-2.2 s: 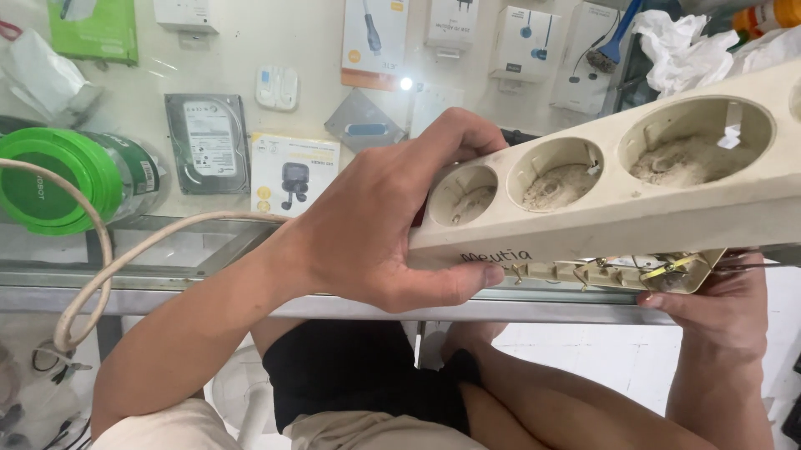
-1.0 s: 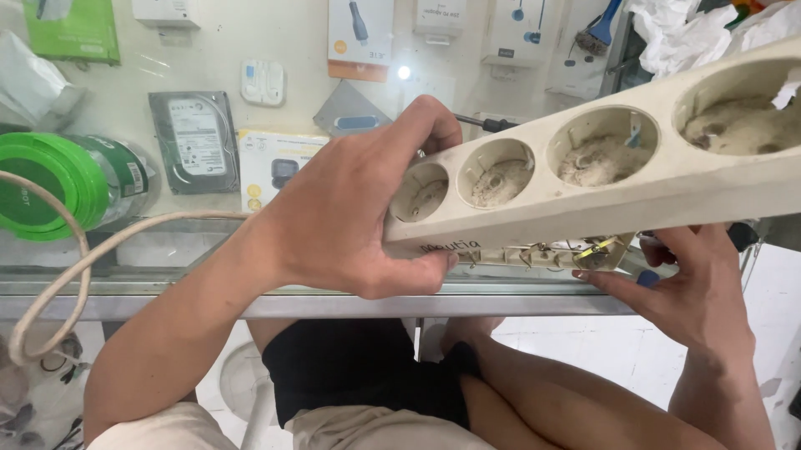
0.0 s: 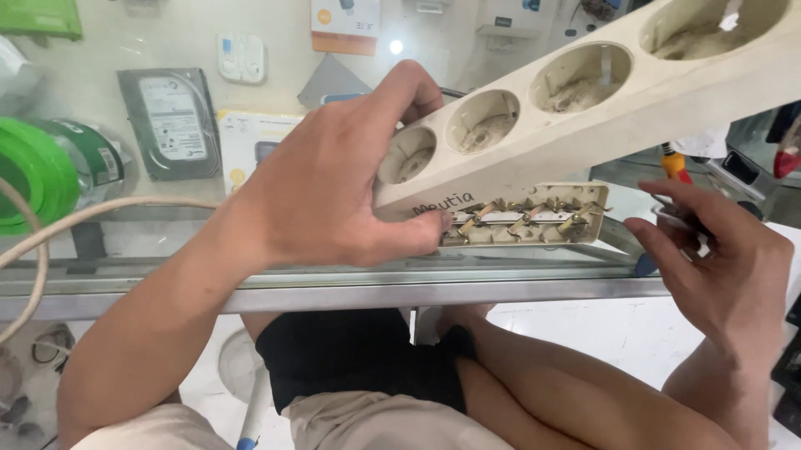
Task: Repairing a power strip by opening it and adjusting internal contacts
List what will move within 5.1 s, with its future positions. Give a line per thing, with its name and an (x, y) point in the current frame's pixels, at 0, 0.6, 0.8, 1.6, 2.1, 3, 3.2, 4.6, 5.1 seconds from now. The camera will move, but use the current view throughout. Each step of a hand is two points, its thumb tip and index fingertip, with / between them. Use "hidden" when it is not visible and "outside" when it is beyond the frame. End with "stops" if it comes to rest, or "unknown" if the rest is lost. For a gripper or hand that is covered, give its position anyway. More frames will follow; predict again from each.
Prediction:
beige power strip top cover: (563, 110) (560, 115) (558, 116) (551, 113) (552, 106) (562, 134) (558, 137) (497, 103) (547, 39)
curved metal tweezers: (676, 219) (670, 196) (679, 201) (663, 240) (668, 240) outside outside outside outside
left hand: (441, 221)/(423, 134) (434, 223)/(422, 128) (429, 225)/(424, 127) (434, 224)/(424, 128) (441, 223)/(426, 130) (450, 244)/(434, 149) (458, 277)/(432, 146) (408, 214)/(410, 102) (424, 172)/(415, 56)
right hand: (633, 220)/(649, 185) (670, 204)/(667, 170) (680, 210)/(674, 183) (657, 239)/(643, 232) (692, 242)/(675, 234) outside outside outside unknown

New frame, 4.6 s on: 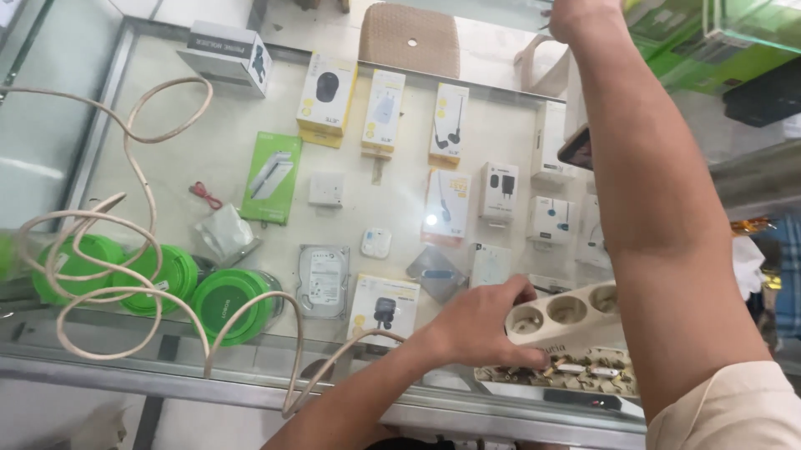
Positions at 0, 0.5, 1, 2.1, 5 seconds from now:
beige power strip top cover: (586, 315) (605, 289) (600, 309) (601, 317) (587, 281)
curved metal tweezers: (547, 20) (630, 134) (794, 356) (584, 421) outside
left hand: (547, 366)/(530, 305) (547, 344)/(534, 284) (548, 360)/(530, 312) (546, 367)/(526, 318) (541, 333)/(523, 294)

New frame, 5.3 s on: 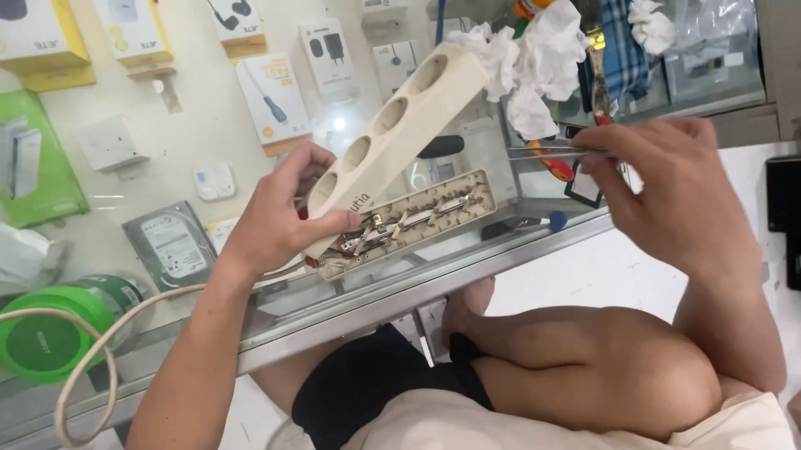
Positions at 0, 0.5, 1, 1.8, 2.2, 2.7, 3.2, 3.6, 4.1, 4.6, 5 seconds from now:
beige power strip top cover: (393, 138) (369, 117) (332, 94) (335, 111) (333, 118) (345, 116) (287, 128) (255, 127) (244, 134) (241, 134) (243, 145)
power strip base with metal contacts: (403, 224) (403, 224) (403, 224) (403, 224) (403, 224) (389, 201) (398, 200) (405, 202) (402, 206) (409, 218) (408, 223)
curved metal tweezers: (557, 151) (553, 162) (506, 185) (487, 200) (462, 214) stops
left hand: (362, 219)/(337, 184) (341, 202)/(329, 158) (289, 184)/(315, 137) (294, 195)/(316, 152) (292, 199)/(309, 160) (296, 209)/(308, 161) (270, 213)/(293, 140) (245, 211)/(293, 138) (220, 183)/(292, 120) (221, 187)/(274, 115) (229, 192)/(279, 147)
right hand: (591, 158)/(581, 145) (577, 176)/(562, 159) (527, 203)/(516, 186) (498, 180)/(484, 172) (451, 187)/(447, 110) (459, 203)/(443, 146) (466, 208)/(455, 149) (473, 214)/(466, 156) (469, 221)/(465, 163) (465, 237)/(475, 180) (463, 236)/(466, 180)

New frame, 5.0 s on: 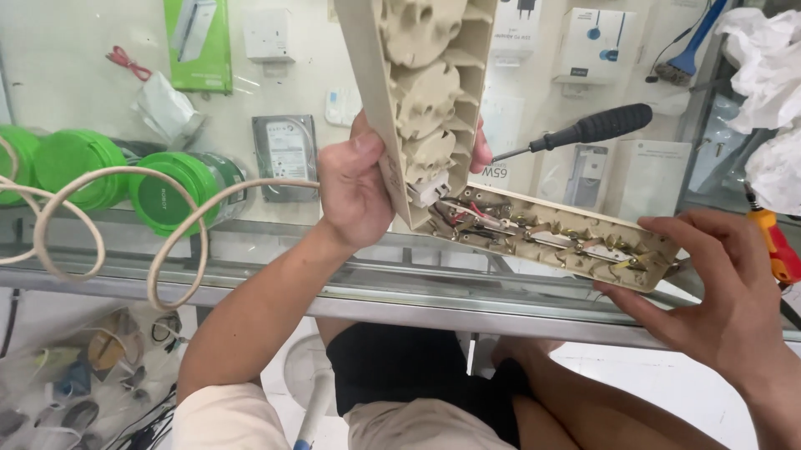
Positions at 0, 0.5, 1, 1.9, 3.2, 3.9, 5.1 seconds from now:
beige power strip top cover: (419, 81) (433, 105) (431, 108) (462, 102) (476, 113) (446, 111) (473, 122)
curved metal tweezers: (657, 278) (657, 278) (657, 278) (595, 264) (466, 196) (467, 206) (471, 192)
left hand: (380, 135)/(458, 97) (386, 114)/(456, 90) (389, 112)/(450, 89) (401, 149)/(465, 94) (424, 145)/(467, 82) (389, 134)/(462, 113) (407, 138)/(475, 92)
right hand: (606, 281)/(651, 219) (678, 275)/(720, 250) (673, 286)/(696, 287) (652, 287)/(638, 270) (517, 212)/(509, 201) (526, 224)/(514, 212) (517, 208)/(505, 197)

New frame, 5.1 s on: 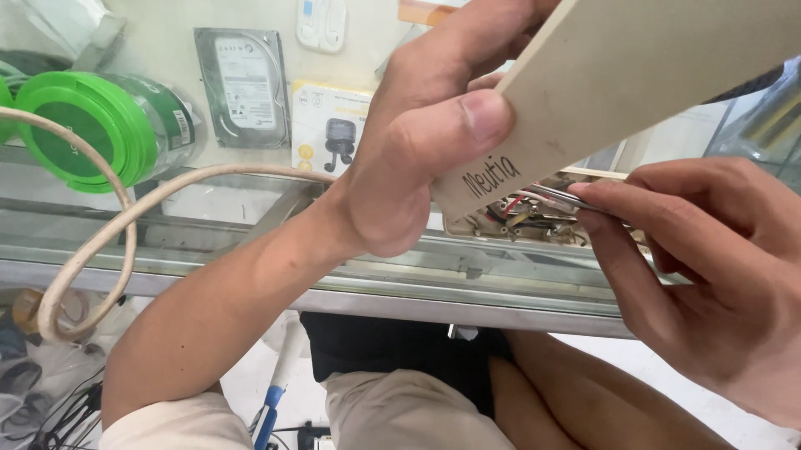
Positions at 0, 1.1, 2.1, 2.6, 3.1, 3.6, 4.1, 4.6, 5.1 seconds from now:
beige power strip top cover: (613, 81) (609, 96) (612, 96) (595, 86) (567, 83) (559, 80) (596, 90) (695, 73) (790, 100)
curved metal tweezers: (578, 202) (602, 199) (607, 196) (659, 204) (581, 304) (569, 317) (608, 309) (668, 251) hidden
left hand: (498, 105)/(598, 19) (512, 103)/(626, 42) (508, 103)/(635, 37) (505, 99)/(604, 71) (472, 56)/(537, 114) (451, 24)/(591, 34) (550, 82)/(634, 37) (647, 228)/(654, 9) (580, 271)/(707, 15)
right hand: (593, 205)/(581, 188) (584, 201)/(578, 183) (584, 192)/(577, 175) (665, 212)/(658, 183) (586, 271)/(552, 244) (578, 304)/(542, 257) (564, 311)/(586, 255) (570, 276)/(588, 162) (641, 288)/(622, 196)

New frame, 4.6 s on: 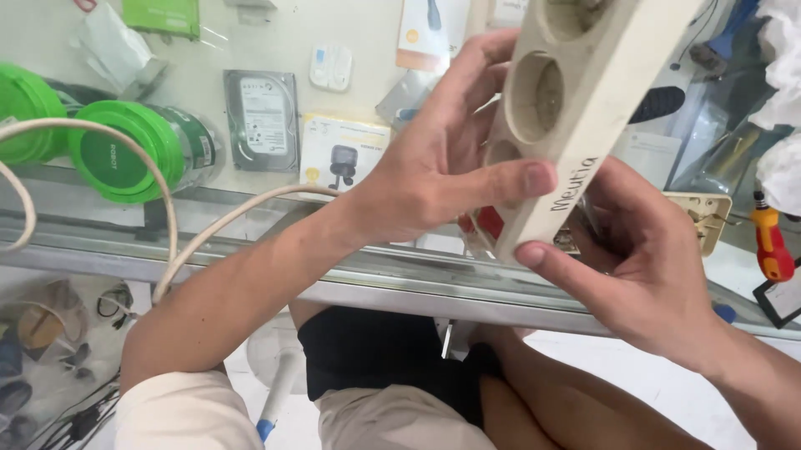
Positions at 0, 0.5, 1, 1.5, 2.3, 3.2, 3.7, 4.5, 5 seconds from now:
beige power strip top cover: (582, 87) (645, 104) (658, 109) (651, 122) (642, 120) (572, 97) (548, 85) (425, 185) (434, 115)
curved metal tweezers: (591, 222) hidden hidden hidden hidden (623, 228) (563, 234) (558, 232) (554, 231)
left hand: (547, 180)/(551, 47) (518, 228)/(581, 50) (545, 229)/(589, 61) (543, 224)/(588, 68) (551, 251)/(590, 66) (498, 201)/(571, 101) (471, 188)/(499, 174) (403, 211)/(413, 191) (410, 217)/(408, 174)
right hand: (520, 245)/(531, 159) (577, 256)/(561, 188) (589, 260)/(559, 203) (586, 273)/(555, 209) (577, 271)/(559, 228) (587, 256)/(603, 172) (586, 237)/(571, 220) (613, 317)/(629, 294) (570, 324)/(547, 237)

